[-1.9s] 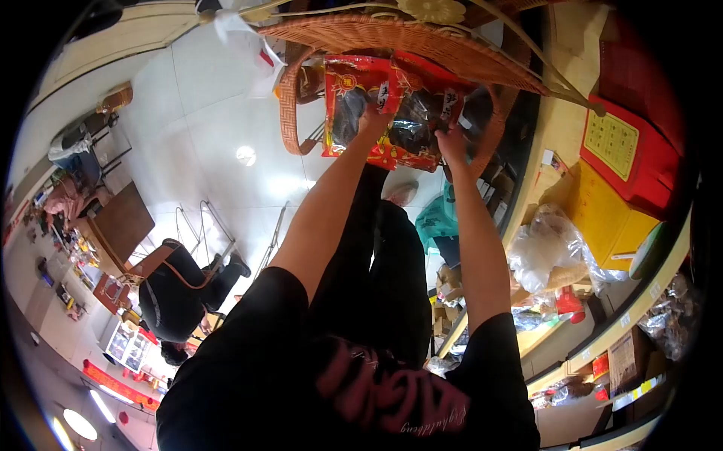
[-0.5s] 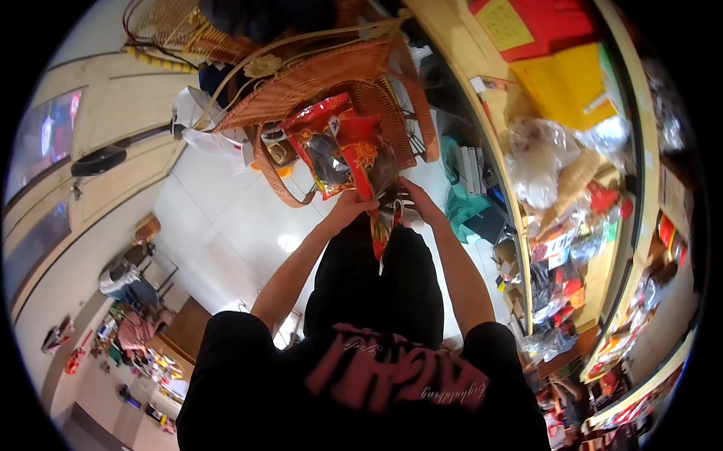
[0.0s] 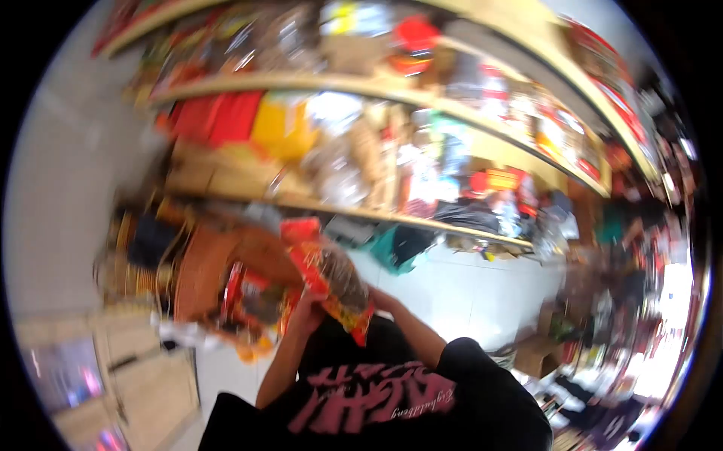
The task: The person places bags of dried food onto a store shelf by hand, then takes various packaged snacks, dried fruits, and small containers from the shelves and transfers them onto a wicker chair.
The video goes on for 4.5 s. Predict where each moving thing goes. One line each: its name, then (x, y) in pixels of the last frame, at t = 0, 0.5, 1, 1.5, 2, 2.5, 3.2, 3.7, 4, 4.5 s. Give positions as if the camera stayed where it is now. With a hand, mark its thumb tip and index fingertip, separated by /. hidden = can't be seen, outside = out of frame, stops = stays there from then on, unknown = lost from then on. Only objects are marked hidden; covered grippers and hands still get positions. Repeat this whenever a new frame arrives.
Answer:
red bag of dried bamboo shoots: (330, 277) (523, 298) (572, 236) (629, 110) (610, 59) (606, 68) (599, 64) (601, 65) (597, 63) (605, 66)
left hand: (323, 294)/(326, 282) (533, 306)/(536, 304) (564, 250)/(565, 230) (616, 128)/(603, 89) (595, 63)/(592, 45) (596, 72)/(593, 57) (591, 69)/(590, 52) (600, 73)/(595, 52) (594, 69)/(579, 47) (594, 70)/(593, 63)
right hand: (359, 278)/(345, 285) (523, 339)/(510, 327) (564, 292)/(568, 279) (636, 158)/(635, 150) (625, 85)/(631, 87) (621, 96)/(622, 93) (615, 97)/(619, 92) (616, 96)/(624, 88) (615, 95)/(624, 88) (626, 105)/(631, 99)

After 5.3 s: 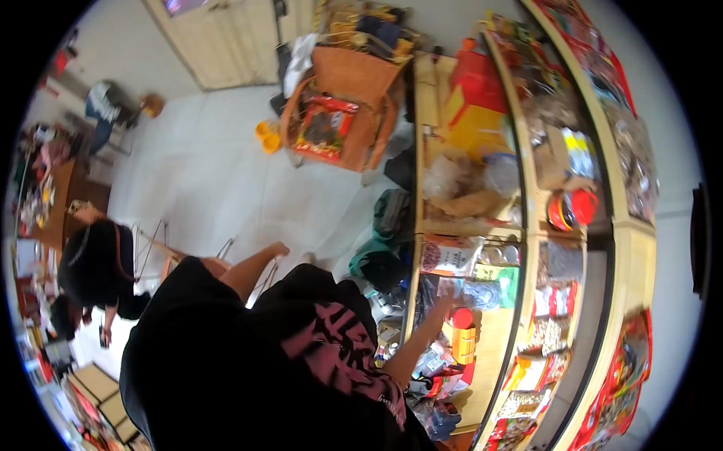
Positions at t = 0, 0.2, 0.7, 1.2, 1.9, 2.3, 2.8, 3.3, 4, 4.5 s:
red bag of dried bamboo shoots: (324, 127) (324, 127) (324, 127) (324, 127) (321, 127) (321, 132) (336, 144) (392, 223) (509, 376) (650, 362)
left hand: (291, 254)/(287, 254) (255, 258)/(252, 263) (253, 253)/(252, 255) (266, 198)/(265, 203) (309, 123)/(299, 122) (309, 129)/(304, 131) (322, 131)/(323, 137) (368, 198)/(370, 201) (473, 348)/(498, 345) (646, 327)/(660, 318)
right hand: (447, 296)/(448, 293) (335, 279)/(335, 282) (320, 225)/(323, 227) (345, 176)/(343, 181) (329, 128)/(333, 130) (327, 135)/(329, 138) (343, 139)/(343, 146) (374, 226)/(375, 235) (438, 400)/(460, 410) (620, 389)/(629, 390)

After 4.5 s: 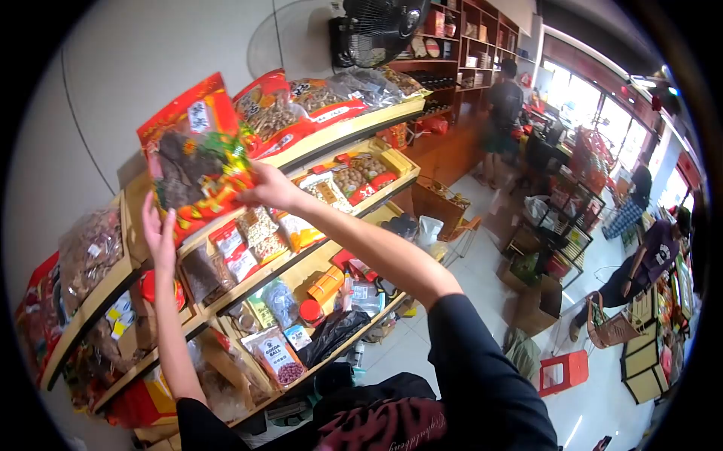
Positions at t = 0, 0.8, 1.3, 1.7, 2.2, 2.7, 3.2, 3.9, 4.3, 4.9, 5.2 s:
red bag of dried bamboo shoots: (198, 158) (179, 164) (194, 156) (210, 148) (224, 143) (229, 141) (236, 142) stops
left hand: (171, 209)/(154, 191) (157, 196)/(154, 184) (182, 173)/(172, 165) (260, 125)/(248, 119) (267, 126)/(257, 118) (262, 127)/(252, 119) (405, 232)/(404, 227) (416, 240)/(413, 241) (439, 240)/(437, 242) (424, 271)/(422, 271) (422, 250)/(419, 253)
right hand: (240, 194)/(235, 171) (205, 172)/(202, 156) (400, 282)/(397, 277) (464, 368)/(463, 372) (474, 360)/(474, 363) (471, 318)/(470, 321) (463, 271)/(461, 273) (473, 251)/(472, 254) (438, 215)/(435, 219) (431, 243)/(432, 245) (432, 240)/(433, 239)

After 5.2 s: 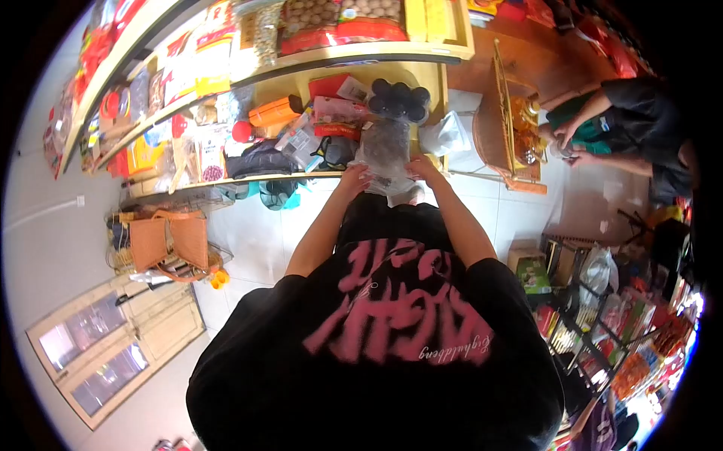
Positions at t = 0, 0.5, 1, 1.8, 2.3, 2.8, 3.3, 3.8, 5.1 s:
shrink-wrapped pack of black-lidded jars: (399, 101) (399, 101) (399, 101) (403, 94) (405, 93) (424, 86) (422, 143) (346, 203) (210, 317)
left hand: (365, 164)/(366, 162) (381, 167)/(387, 173) (378, 166)/(382, 175) (380, 82)/(381, 86) (378, 74)/(377, 76) (390, 58)/(389, 62) (384, 107)/(383, 111) (296, 210)/(299, 213) (213, 338)/(214, 339)
right hand: (404, 162)/(408, 162) (420, 165)/(418, 162) (417, 149)/(416, 154) (422, 87)/(429, 91) (426, 84)/(431, 88) (464, 81)/(462, 85) (468, 146)/(465, 148) (371, 182)/(373, 183) (197, 296)/(199, 295)

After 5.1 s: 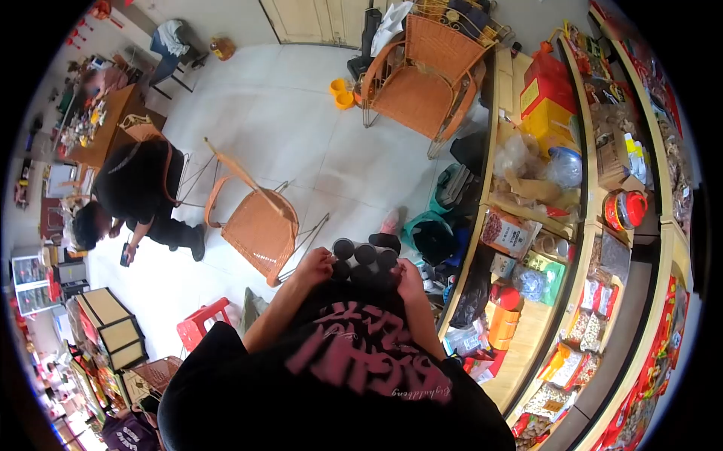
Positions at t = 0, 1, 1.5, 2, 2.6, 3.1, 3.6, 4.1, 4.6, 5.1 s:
shrink-wrapped pack of black-lidded jars: (365, 264) (416, 132) (411, 107) (411, 96) (425, 97) stops
left hand: (329, 249)/(327, 252) (404, 74)/(406, 75) (401, 62)/(402, 64) (407, 59)/(408, 61) (428, 93)/(423, 96) (435, 222)/(434, 221) (439, 252)/(439, 247) (461, 284)/(461, 277) (445, 404)/(445, 400) (440, 405)/(441, 400)
right hand: (401, 258)/(401, 261) (454, 95)/(453, 98) (430, 69)/(433, 71) (439, 63)/(437, 66) (463, 139)/(462, 144) (335, 263)/(333, 265) (350, 266)/(352, 268) (361, 338)/(357, 336) (383, 391)/(382, 390) (354, 414)/(350, 411)

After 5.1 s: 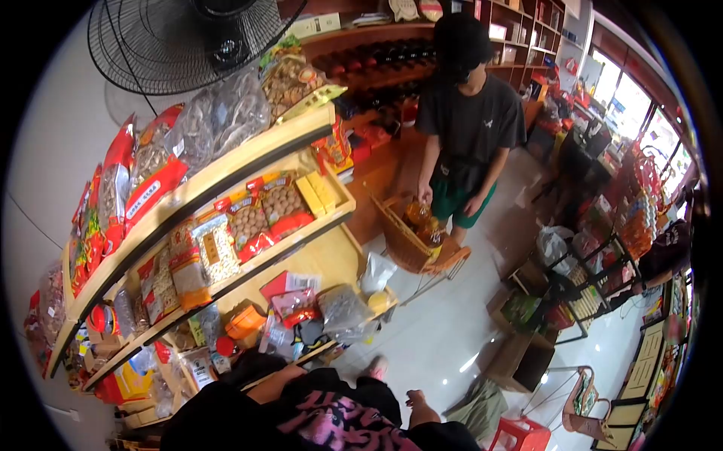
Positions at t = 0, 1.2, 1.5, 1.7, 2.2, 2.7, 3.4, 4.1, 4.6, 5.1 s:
gold vacuum-packed brick: (322, 191) (315, 188) (317, 186) (318, 186) (326, 179) (346, 248) (306, 356) outside outside outside
left hand: (310, 368)/(306, 370) (332, 293)/(334, 296) (325, 223)/(324, 219) (321, 201)/(315, 195) (321, 201)/(319, 199) (333, 217)/(332, 217) (269, 360)/(271, 354) outside outside outside
right hand: (407, 388)/(408, 393) (304, 192)/(316, 180) (310, 189)/(321, 176) (312, 191)/(321, 180) (333, 175)/(332, 167) (364, 227)/(353, 225) (303, 353)/(293, 346) outside outside outside

